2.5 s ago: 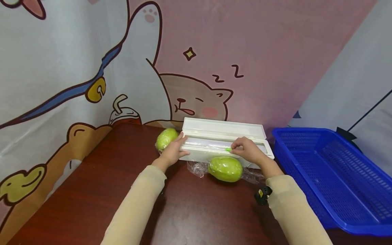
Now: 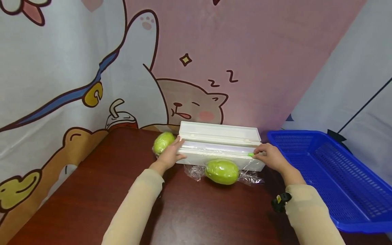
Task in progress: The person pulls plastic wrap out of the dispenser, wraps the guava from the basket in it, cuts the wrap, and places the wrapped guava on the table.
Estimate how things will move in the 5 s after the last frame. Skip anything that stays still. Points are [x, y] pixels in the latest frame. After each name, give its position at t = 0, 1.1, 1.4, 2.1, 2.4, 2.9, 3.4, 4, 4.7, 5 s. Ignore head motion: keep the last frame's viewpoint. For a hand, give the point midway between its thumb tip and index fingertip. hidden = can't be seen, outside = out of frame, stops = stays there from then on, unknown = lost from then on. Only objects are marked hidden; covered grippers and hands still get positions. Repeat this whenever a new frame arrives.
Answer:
small green slide cutter: [251, 155] [259, 157] [260, 157] [261, 158] [259, 158] [260, 158] [264, 159] hidden hidden hidden
left hand: [189, 148] [189, 148] [190, 148] [189, 149] [189, 149] [189, 149] [188, 149] [188, 148] [215, 168] [223, 164]
right hand: [259, 157] [267, 159] [267, 161] [267, 160] [264, 158] [264, 159] [269, 159] [254, 161] [254, 166] [259, 172]

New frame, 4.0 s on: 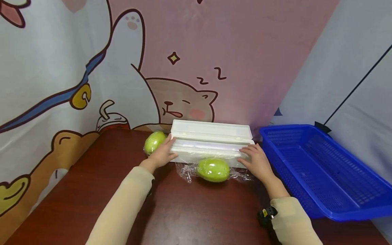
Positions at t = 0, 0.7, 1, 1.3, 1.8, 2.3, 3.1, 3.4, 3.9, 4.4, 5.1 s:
green guava in plastic wrap: [214, 170] [214, 170] [215, 170] [215, 171] [214, 173] [213, 172] [219, 174] [224, 168] [221, 174] [219, 178] [216, 179]
left hand: [180, 146] [206, 164] [214, 161] [214, 163] [213, 165] [206, 163] [190, 166] [192, 170] [196, 177] [193, 179] [201, 166]
right hand: [244, 156] [244, 160] [249, 166] [253, 171] [226, 162] [220, 173] [228, 174] [233, 169] [231, 175] [227, 180] [224, 182]

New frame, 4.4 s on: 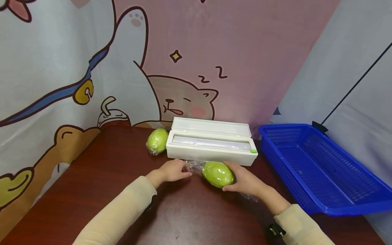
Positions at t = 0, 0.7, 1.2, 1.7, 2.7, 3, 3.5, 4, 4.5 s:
left hand: [193, 176] [201, 162] [212, 160] [212, 160] [215, 174] [215, 174] [216, 176] [217, 169] [217, 166]
right hand: [227, 176] [223, 178] [222, 180] [221, 179] [238, 186] [239, 181] [227, 176] [215, 171] [214, 173]

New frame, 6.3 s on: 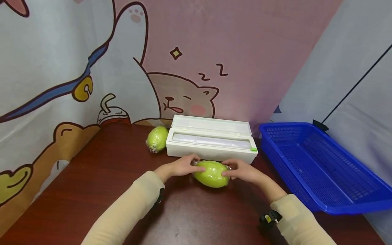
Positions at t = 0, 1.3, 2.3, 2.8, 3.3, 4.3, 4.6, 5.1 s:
green guava in plastic wrap: [211, 174] [212, 174] [200, 169] [191, 159] [179, 146] [158, 131] [148, 128] [138, 129]
left hand: [207, 166] [207, 168] [196, 161] [187, 151] [175, 141] [150, 126] [141, 123] [130, 124]
right hand: [225, 169] [222, 171] [211, 167] [202, 159] [192, 146] [172, 130] [162, 129] [149, 131]

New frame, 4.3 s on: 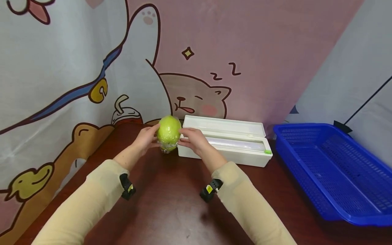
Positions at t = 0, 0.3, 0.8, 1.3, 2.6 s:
green guava in plastic wrap: [169, 131] [160, 129] [150, 129] [148, 132] hidden
left hand: [162, 127] [153, 124] [142, 124] [140, 128] unknown
right hand: [183, 131] [173, 130] [161, 131] [157, 134] unknown

